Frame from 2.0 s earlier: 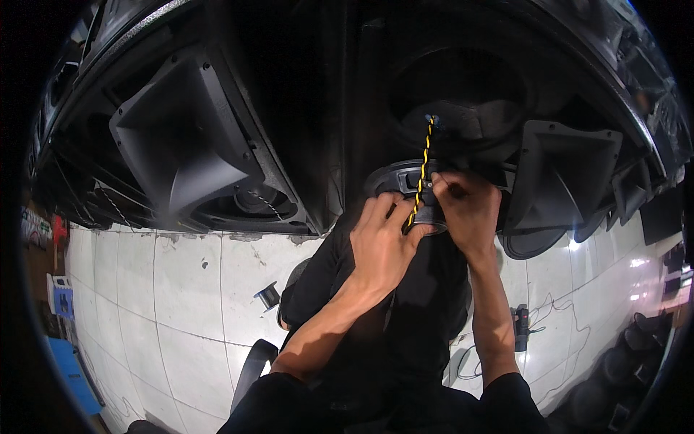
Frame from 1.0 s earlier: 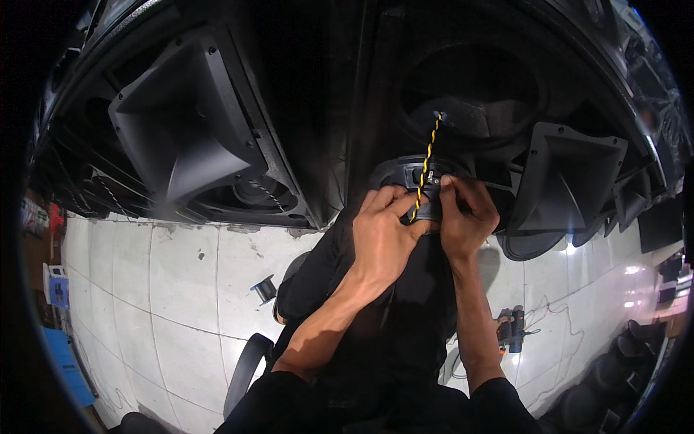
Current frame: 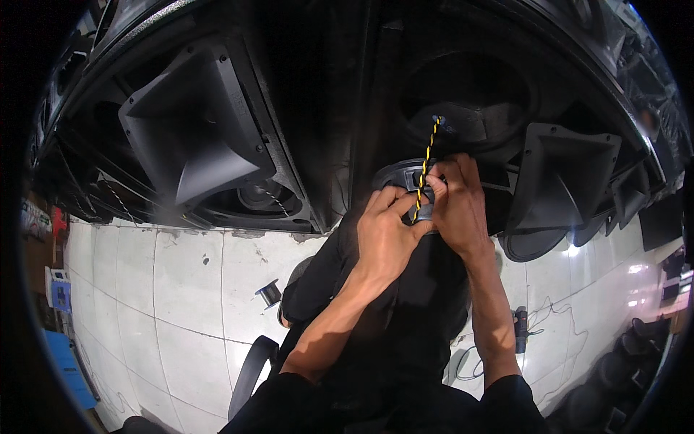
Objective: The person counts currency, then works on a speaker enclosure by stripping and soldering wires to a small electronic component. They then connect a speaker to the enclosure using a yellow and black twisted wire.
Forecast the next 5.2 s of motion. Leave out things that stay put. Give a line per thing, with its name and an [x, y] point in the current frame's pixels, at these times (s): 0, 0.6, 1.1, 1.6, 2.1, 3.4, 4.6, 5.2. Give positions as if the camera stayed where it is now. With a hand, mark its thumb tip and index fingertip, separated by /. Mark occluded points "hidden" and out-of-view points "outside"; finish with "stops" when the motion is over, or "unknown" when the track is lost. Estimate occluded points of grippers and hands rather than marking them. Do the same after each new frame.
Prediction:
yellow and black twisted wire: [425, 168] [418, 175] [404, 160] [393, 143] [401, 144] [425, 149] [431, 155] [425, 151]
small round speaker driver: [423, 195] [429, 193] [429, 193] [430, 198] [430, 199] [437, 200] [439, 206] [438, 200]
left hand: [423, 223]/[419, 201] [422, 209]/[428, 214] [427, 201]/[425, 203] [420, 178]/[415, 183] [421, 184]/[417, 187] [431, 191]/[431, 182] [433, 195]/[432, 187] [431, 191]/[431, 180]
right hand: [432, 176]/[436, 172] [426, 248]/[432, 235] [447, 213]/[448, 209] [448, 179]/[448, 174] [446, 190]/[448, 185] [477, 178]/[458, 176] [460, 175]/[454, 189] [463, 184]/[455, 175]

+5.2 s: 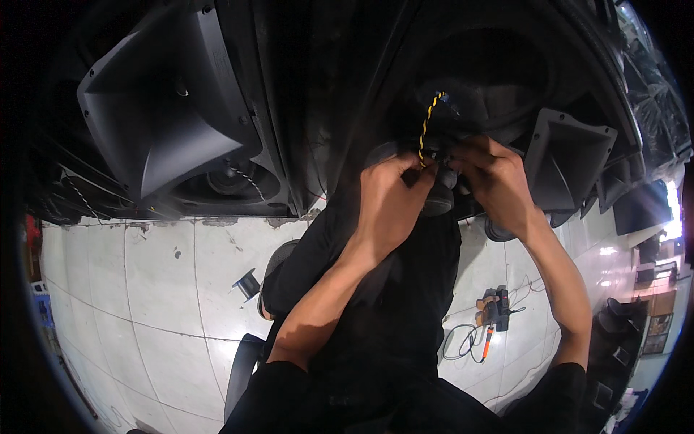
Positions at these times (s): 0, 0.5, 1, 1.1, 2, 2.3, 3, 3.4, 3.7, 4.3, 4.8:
yellow and black twisted wire: [424, 128] [423, 130] [436, 134] [436, 134] [443, 141] [434, 140] [445, 137] [445, 136] [435, 135] [427, 134] [424, 134]
small round speaker driver: [435, 180] [435, 181] [424, 174] [422, 174] stops
left hand: [430, 171]/[429, 159] [427, 174]/[425, 165] [434, 180]/[426, 173] [435, 181]/[428, 175] [413, 190]/[412, 174] [405, 184]/[410, 175] [413, 156]/[415, 145] [413, 156]/[413, 148] [413, 156]/[411, 148] [409, 162]/[410, 154] [403, 175]/[417, 156]
right hand: [462, 164]/[454, 155] [458, 172]/[450, 164] [453, 171]/[448, 158] [450, 173]/[443, 160] [433, 186]/[437, 175] [427, 183]/[433, 172] [436, 163]/[443, 160] [439, 161]/[448, 160] [435, 165]/[446, 162] [427, 174]/[439, 172] [426, 175]/[438, 176]

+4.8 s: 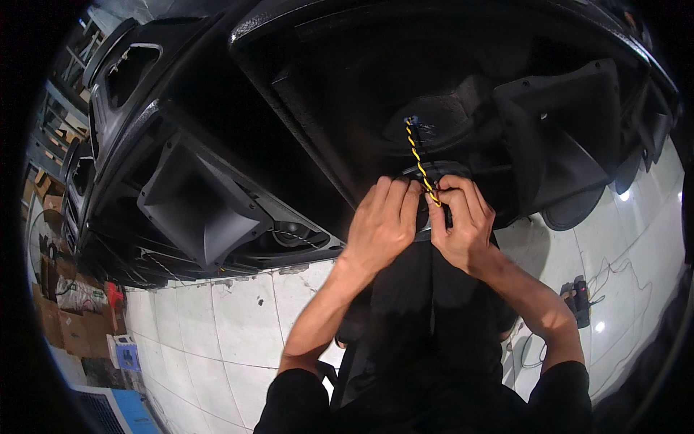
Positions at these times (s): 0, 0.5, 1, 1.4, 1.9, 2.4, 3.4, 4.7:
left hand: [410, 204]/[415, 183] [405, 185]/[418, 174] [404, 184]/[413, 172] [401, 199]/[414, 187] [398, 188]/[408, 175] [405, 190]/[410, 176] [409, 188]/[410, 180] [356, 274]/[356, 268]
right hand: [434, 197]/[441, 196] [432, 195]/[439, 196] [431, 195]/[439, 195] [432, 193]/[440, 195] [433, 192]/[439, 194] [432, 195]/[438, 188] [440, 181]/[443, 180] [459, 182]/[439, 172]

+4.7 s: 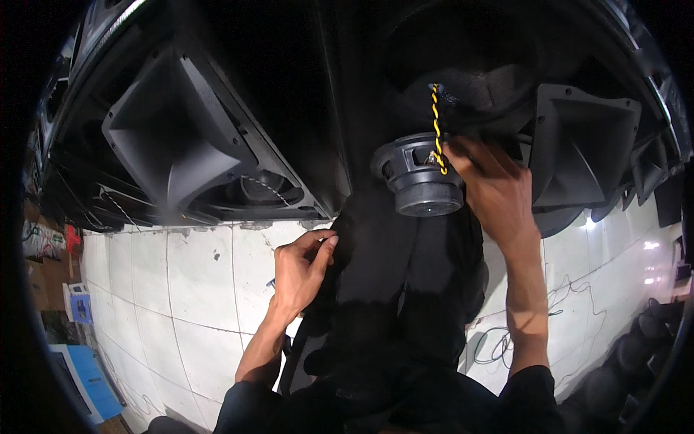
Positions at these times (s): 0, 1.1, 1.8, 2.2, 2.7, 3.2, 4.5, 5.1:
blue solder spool: [272, 284] [272, 284] [272, 269] [341, 309] [310, 268] [305, 258] [357, 175] [357, 176]
orange-handled soldering iron: hidden [520, 342] [520, 342] [520, 342] [520, 342] [513, 336] [494, 225] [482, 204]
left hand: [331, 241]/[331, 235] [268, 256]/[267, 258] [270, 270]/[276, 263] [325, 303]/[352, 285] [297, 261]/[309, 241] [287, 252]/[306, 221] [353, 178]/[350, 158] [363, 185]/[354, 164]
right hand: [464, 164]/[448, 148] [506, 154]/[491, 143] [465, 300]/[464, 291] [378, 285]/[369, 276] [472, 278]/[465, 274] [519, 345]/[512, 336] [521, 253]/[507, 231] [512, 232]/[499, 209]

